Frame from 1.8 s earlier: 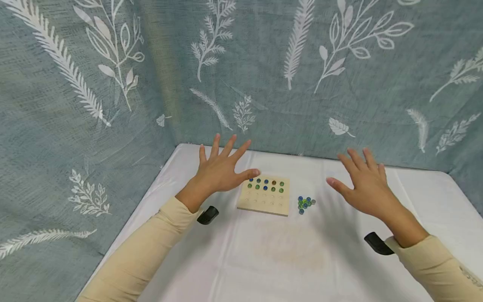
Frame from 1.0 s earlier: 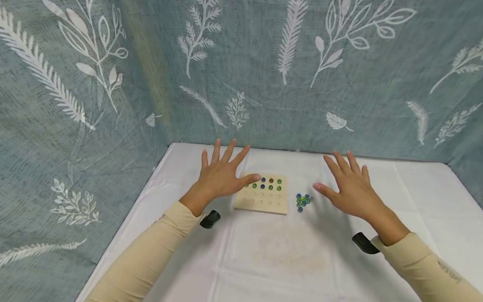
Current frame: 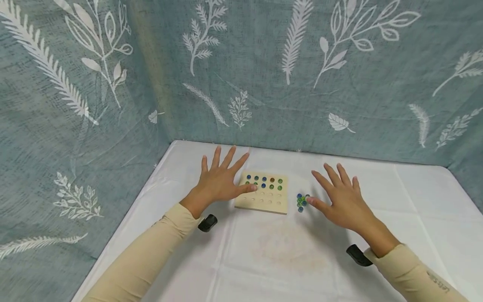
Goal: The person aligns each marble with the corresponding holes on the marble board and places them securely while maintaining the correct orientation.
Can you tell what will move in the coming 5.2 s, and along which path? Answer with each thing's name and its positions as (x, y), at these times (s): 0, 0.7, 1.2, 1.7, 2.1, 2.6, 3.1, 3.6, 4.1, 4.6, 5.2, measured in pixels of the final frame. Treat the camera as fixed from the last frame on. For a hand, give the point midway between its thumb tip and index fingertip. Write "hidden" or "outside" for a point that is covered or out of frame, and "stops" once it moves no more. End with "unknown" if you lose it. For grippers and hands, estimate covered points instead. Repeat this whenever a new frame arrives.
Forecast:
blue glass marble: (300, 210) (300, 210) (300, 210) (300, 210) (300, 210) (300, 210) (299, 209) (296, 209) (291, 206) (287, 205) (283, 203)
right hand: (298, 185) (293, 195) (291, 200) (291, 207) (290, 210) (289, 211) (288, 209) (285, 207) (281, 205) (279, 203) (274, 201)

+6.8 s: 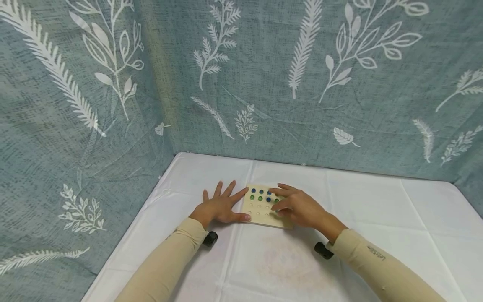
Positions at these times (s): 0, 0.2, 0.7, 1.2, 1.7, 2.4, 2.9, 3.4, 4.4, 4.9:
blue glass marble: (274, 212) (272, 211) (267, 211) (264, 211) (257, 209) (251, 207) stops
right hand: (265, 210) (263, 210) (258, 210) (255, 209) (248, 207) (241, 206) (238, 205) (242, 205) (285, 211) (293, 219)

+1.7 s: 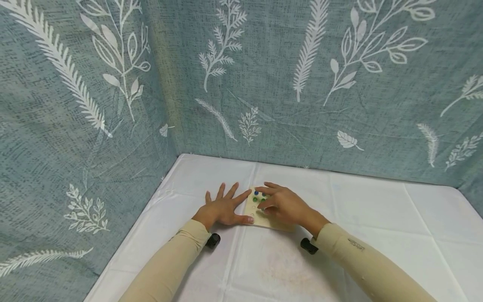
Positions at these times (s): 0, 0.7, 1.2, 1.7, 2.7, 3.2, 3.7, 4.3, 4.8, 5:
green glass marble: hidden hidden hidden hidden hidden (307, 223) (306, 223) (301, 219) (297, 218) (294, 217)
right hand: (251, 209) (244, 207) (241, 207) (245, 206) (289, 213) (296, 221) (295, 222) (291, 217) (286, 215) (285, 215)

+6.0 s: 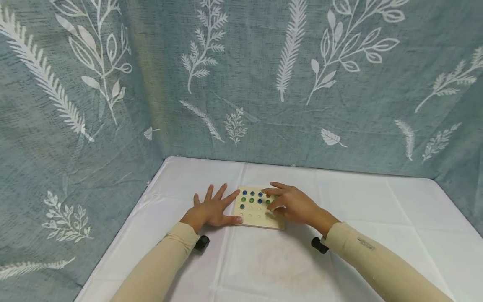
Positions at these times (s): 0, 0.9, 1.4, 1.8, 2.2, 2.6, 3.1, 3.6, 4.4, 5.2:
green glass marble: (269, 212) (261, 210) (257, 210) (254, 210) (251, 208) stops
right hand: (261, 210) (252, 208) (248, 207) (244, 208) (241, 206) (240, 207) (240, 208) (248, 206) (280, 207) (288, 211)

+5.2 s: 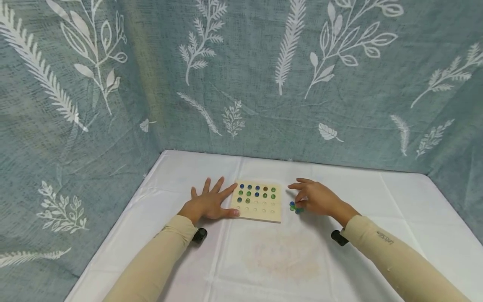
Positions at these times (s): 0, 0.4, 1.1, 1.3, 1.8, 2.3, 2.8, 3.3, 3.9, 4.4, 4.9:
yellow-green glass marble: (297, 206) (296, 206) (294, 203) (292, 202) (285, 199) (276, 198) (266, 199) (257, 200) stops
right hand: (284, 205) (284, 207) (283, 203) (281, 203) (274, 200) (263, 199) (255, 198) (247, 199) (245, 201) (264, 199) (278, 207)

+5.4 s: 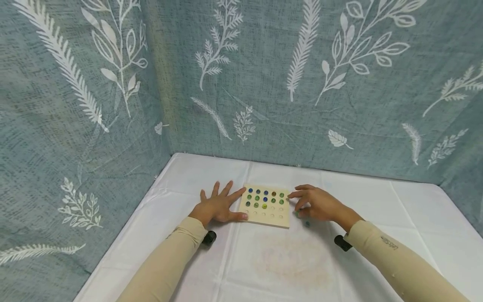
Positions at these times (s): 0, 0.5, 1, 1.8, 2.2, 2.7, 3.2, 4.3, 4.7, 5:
green glass marble: (297, 213) (291, 209) (285, 207) (273, 207) stops
right hand: (285, 212) (280, 208) (274, 206) (263, 207) (261, 208) (260, 208) (261, 208) (293, 209) (296, 214) (297, 215)

